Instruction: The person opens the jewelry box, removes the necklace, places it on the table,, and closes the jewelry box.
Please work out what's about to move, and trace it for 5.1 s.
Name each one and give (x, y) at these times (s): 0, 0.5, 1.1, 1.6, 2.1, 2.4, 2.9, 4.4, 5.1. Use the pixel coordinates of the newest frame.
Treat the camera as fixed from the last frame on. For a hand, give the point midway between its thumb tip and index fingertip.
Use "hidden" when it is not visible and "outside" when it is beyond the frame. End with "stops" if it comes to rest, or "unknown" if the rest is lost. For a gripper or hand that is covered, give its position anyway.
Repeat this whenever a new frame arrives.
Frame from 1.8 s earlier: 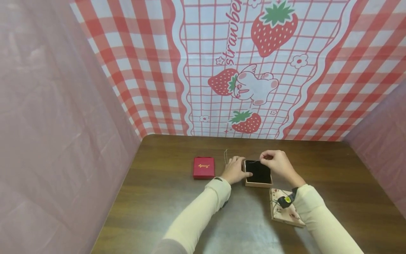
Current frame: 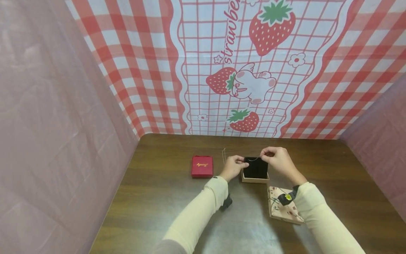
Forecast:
thin silver chain necklace: (255, 159) (255, 157) (257, 151) (259, 150) (258, 148) (256, 148) (258, 147) (269, 148) (271, 142)
left hand: (250, 162) (250, 159) (250, 157) (251, 161) (252, 163) (253, 164) (251, 161) (244, 160) (240, 159)
right hand: (264, 156) (265, 154) (267, 149) (264, 148) (263, 144) (261, 143) (266, 139) (275, 136) (278, 126)

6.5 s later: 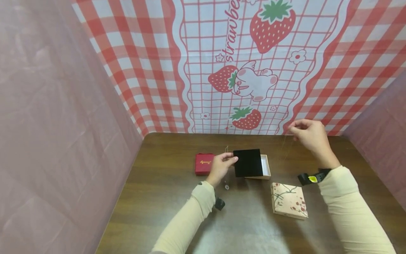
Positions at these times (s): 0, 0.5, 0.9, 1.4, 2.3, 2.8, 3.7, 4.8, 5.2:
thin silver chain necklace: (285, 140) (289, 134) (279, 149) (279, 154) (279, 159) (279, 160) (280, 161) (279, 153) (279, 153)
right hand: (292, 128) (296, 121) (286, 152) (284, 169) (286, 179) (287, 179) (286, 176) (269, 158) (263, 161)

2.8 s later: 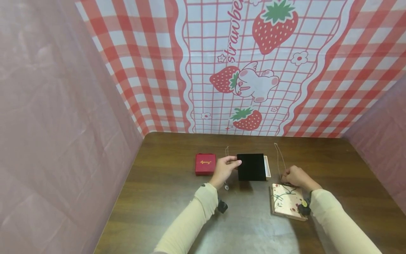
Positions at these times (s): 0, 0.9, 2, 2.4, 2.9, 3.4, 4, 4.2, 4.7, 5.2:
tan cardboard jewelry box base: (266, 168) (266, 168) (266, 168) (264, 167) (265, 167) (265, 167) (256, 174) stops
left hand: (243, 159) (243, 160) (243, 159) (243, 159) (243, 159) (244, 158) (248, 156) (249, 157) (251, 160) (250, 161)
right hand: (287, 180) (286, 177) (269, 159) (263, 162) (263, 166) (263, 167) (267, 164) stops

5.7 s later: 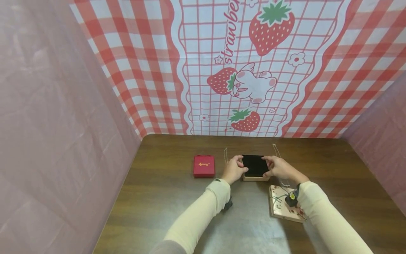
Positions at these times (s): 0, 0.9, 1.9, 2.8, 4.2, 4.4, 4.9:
left hand: (249, 162) (252, 171) stops
right hand: (265, 166) (262, 171) (262, 171) (269, 169) (285, 198) (285, 199) (285, 203)

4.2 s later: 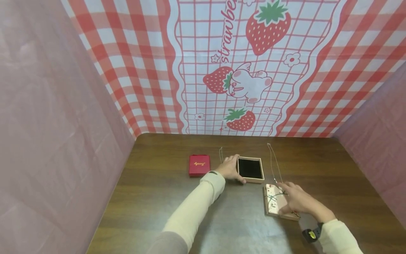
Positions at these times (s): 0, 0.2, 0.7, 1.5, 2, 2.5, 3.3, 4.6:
floral jewelry box lid: (281, 201) (281, 201) (281, 202) (281, 203) (281, 203) (282, 200) (281, 191) (270, 173)
right hand: (280, 197) (280, 198) (280, 201) (280, 202) (280, 202) (281, 200) (281, 191) (272, 173)

